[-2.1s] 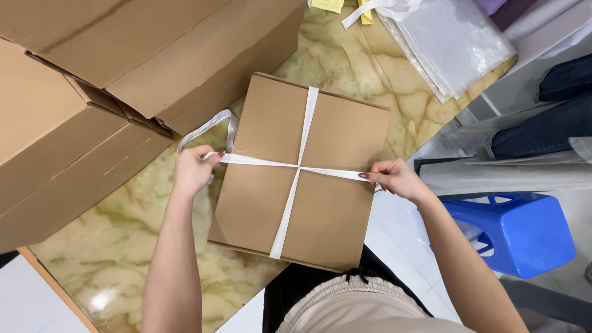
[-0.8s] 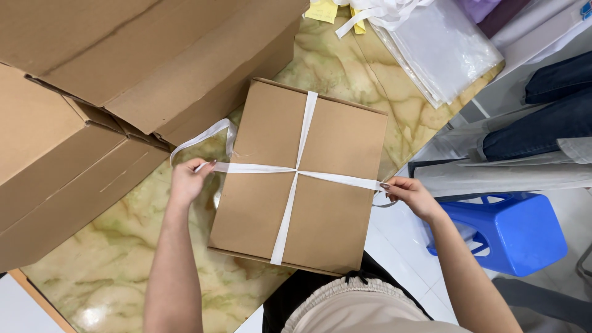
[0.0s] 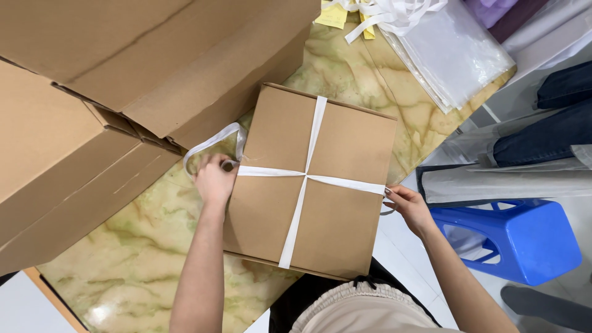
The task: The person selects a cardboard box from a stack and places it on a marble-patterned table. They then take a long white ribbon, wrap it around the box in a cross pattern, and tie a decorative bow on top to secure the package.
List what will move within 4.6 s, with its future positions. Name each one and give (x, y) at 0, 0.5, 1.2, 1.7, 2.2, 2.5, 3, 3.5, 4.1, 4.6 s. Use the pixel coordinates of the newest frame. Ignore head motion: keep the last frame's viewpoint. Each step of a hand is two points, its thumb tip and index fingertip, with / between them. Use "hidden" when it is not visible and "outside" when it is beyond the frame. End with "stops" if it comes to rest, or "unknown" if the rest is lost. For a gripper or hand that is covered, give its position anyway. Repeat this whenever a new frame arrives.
long white ribbon: (306, 175) (309, 174) (310, 172) (312, 171) (308, 168) (305, 165) (296, 158) (281, 154) (278, 154) (273, 161)
left hand: (238, 166)/(229, 161) (221, 156)/(215, 159) (246, 160)/(247, 169) (249, 160)/(247, 169) (243, 160)/(242, 170) (240, 158)/(239, 168) (244, 153)/(243, 163) (243, 152)/(241, 161) (233, 160)/(228, 159) (260, 282)/(208, 244)
right hand: (385, 191)/(384, 194) (385, 189)/(383, 192) (382, 189)/(380, 192) (387, 191)/(387, 194) (391, 189)/(391, 193) (394, 187)/(393, 190) (400, 183)/(398, 188) (383, 178)/(382, 189) (386, 179)/(386, 188) (383, 182)/(384, 194)

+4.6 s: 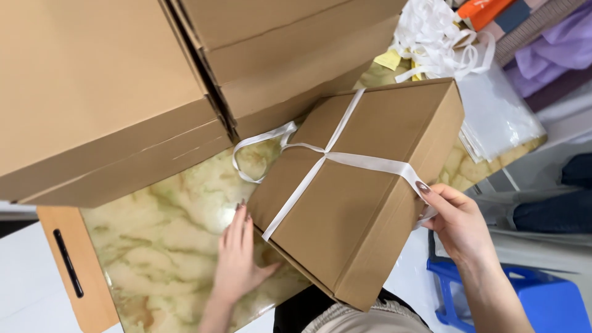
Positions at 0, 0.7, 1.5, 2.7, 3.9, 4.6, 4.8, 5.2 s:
flat brown cardboard box: (356, 187) (354, 177) (343, 155) (382, 170) (441, 139) (362, 198) (361, 207) (353, 203)
long white ribbon: (326, 154) (328, 149) (417, 134) (472, 188) (522, 95) (449, 205) (440, 208) (425, 202)
left hand: (283, 266)/(250, 215) (307, 252)/(268, 224) (328, 246)/(272, 219) (373, 291)/(302, 252) (413, 304)/(351, 256) (330, 293)/(311, 275) (330, 284)/(317, 276) (316, 250)/(304, 247)
right hand: (423, 191)/(422, 202) (424, 175)/(420, 175) (418, 153)/(418, 160) (431, 204)/(419, 208) (421, 193)/(407, 175) (559, 247)/(552, 253) (570, 249)/(550, 250) (553, 244)/(538, 247)

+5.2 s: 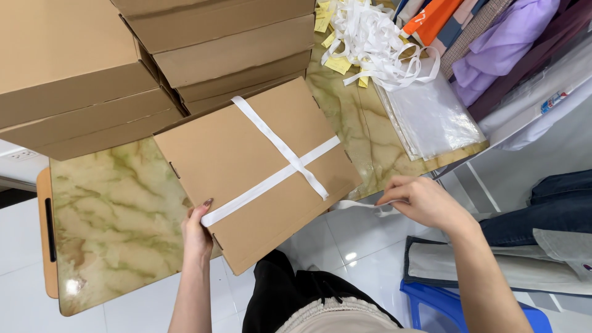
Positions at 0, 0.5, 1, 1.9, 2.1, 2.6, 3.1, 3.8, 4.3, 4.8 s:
flat brown cardboard box: (258, 172) (264, 161) (262, 157) (258, 154) (259, 153) (261, 152) (248, 151) stops
long white ribbon: (298, 164) (292, 151) (284, 153) (278, 153) (280, 153) (277, 158) (259, 161) (262, 163) (258, 162) (263, 168)
left hand: (208, 202)/(204, 202) (218, 172)/(213, 188) (265, 161)/(271, 142) (267, 155)/(272, 148) (274, 154)/(284, 142) (273, 161)/(277, 156) (263, 174)/(268, 170) (264, 178)/(268, 177) (265, 176)/(267, 173) (247, 190)/(243, 174)
right hand: (394, 203)/(382, 205) (382, 185)/(375, 188) (365, 184)/(358, 186) (341, 179)/(334, 178) (343, 180)/(335, 178) (332, 177)/(329, 176) (300, 149)/(301, 151) (284, 133)/(284, 138) (270, 161)/(267, 158) (275, 184)/(277, 186)

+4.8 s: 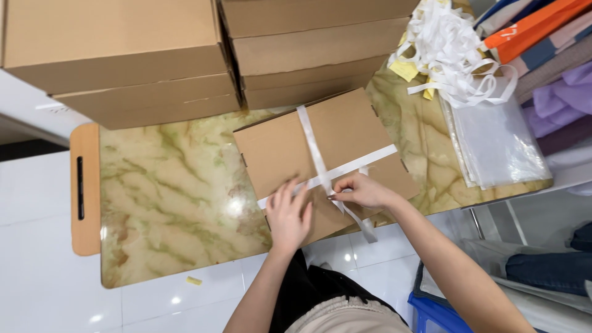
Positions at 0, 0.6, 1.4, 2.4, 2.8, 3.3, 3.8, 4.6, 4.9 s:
long white ribbon: (325, 179) (321, 180) (326, 170) (322, 169) (318, 159) (316, 150) (316, 148) (314, 145) (308, 149)
left hand: (309, 202)/(309, 185) (275, 200)/(263, 207) (271, 196)/(262, 201) (267, 186)/(266, 197) (262, 175)/(262, 185) (261, 165)/(259, 176) (262, 161)/(251, 174) (316, 162)/(303, 168) (308, 169)/(306, 175)
right hand: (336, 198)/(337, 200) (326, 206)/(330, 212) (329, 181)/(333, 185) (385, 136)/(380, 147) (378, 128)/(373, 134) (375, 117)/(369, 126) (367, 117)/(366, 124) (337, 181)/(335, 169) (340, 174)/(343, 173)

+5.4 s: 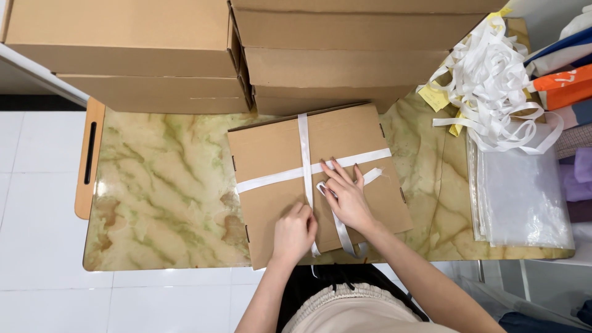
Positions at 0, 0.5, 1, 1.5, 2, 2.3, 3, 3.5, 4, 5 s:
long white ribbon: (307, 171) (316, 169) (317, 170) (316, 178) (310, 182) (309, 181) (311, 180) (321, 188) (313, 179) (309, 168)
left hand: (311, 217)/(308, 222) (328, 246)/(325, 249) (330, 250)/(327, 252) (329, 257)/(326, 258) (323, 260)/(320, 259) (323, 257)/(320, 260) (326, 256)/(323, 259) (320, 237)/(318, 237) (312, 199)/(313, 205) (297, 179)/(289, 177)
right hand: (323, 189)/(328, 194) (330, 187)/(334, 196) (330, 188)/(336, 198) (329, 179)/(332, 185) (333, 169)/(335, 173) (332, 171)/(336, 174) (326, 213)/(331, 227) (326, 200)/(324, 203) (316, 170)/(314, 173) (304, 139)/(300, 136)

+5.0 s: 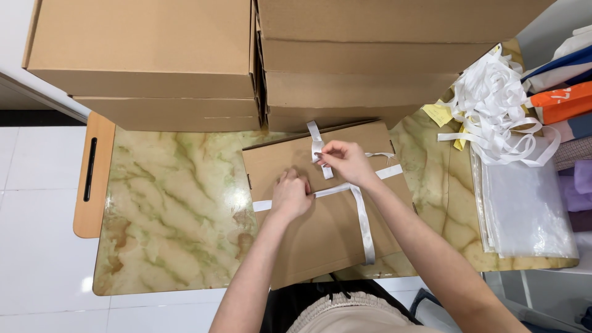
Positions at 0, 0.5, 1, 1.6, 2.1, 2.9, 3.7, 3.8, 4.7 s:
long white ribbon: (326, 185) (320, 189) (321, 192) (319, 191) (316, 196) (331, 205) (322, 203) (322, 208) (326, 204)
left hand: (313, 196)/(305, 195) (310, 197)/(308, 189) (306, 193)/(306, 185) (334, 210)/(326, 207) (328, 239)/(330, 244) (358, 311)/(356, 328) (332, 307)/(333, 313) (330, 305)/(331, 317) (337, 299)/(332, 314)
right hand: (322, 157)/(318, 155) (319, 176)/(315, 176) (317, 187)/(314, 188) (319, 190)/(313, 186) (333, 179)/(327, 172) (335, 253)/(340, 262) (349, 195)/(351, 194) (363, 196)/(362, 198) (367, 184)/(364, 181)

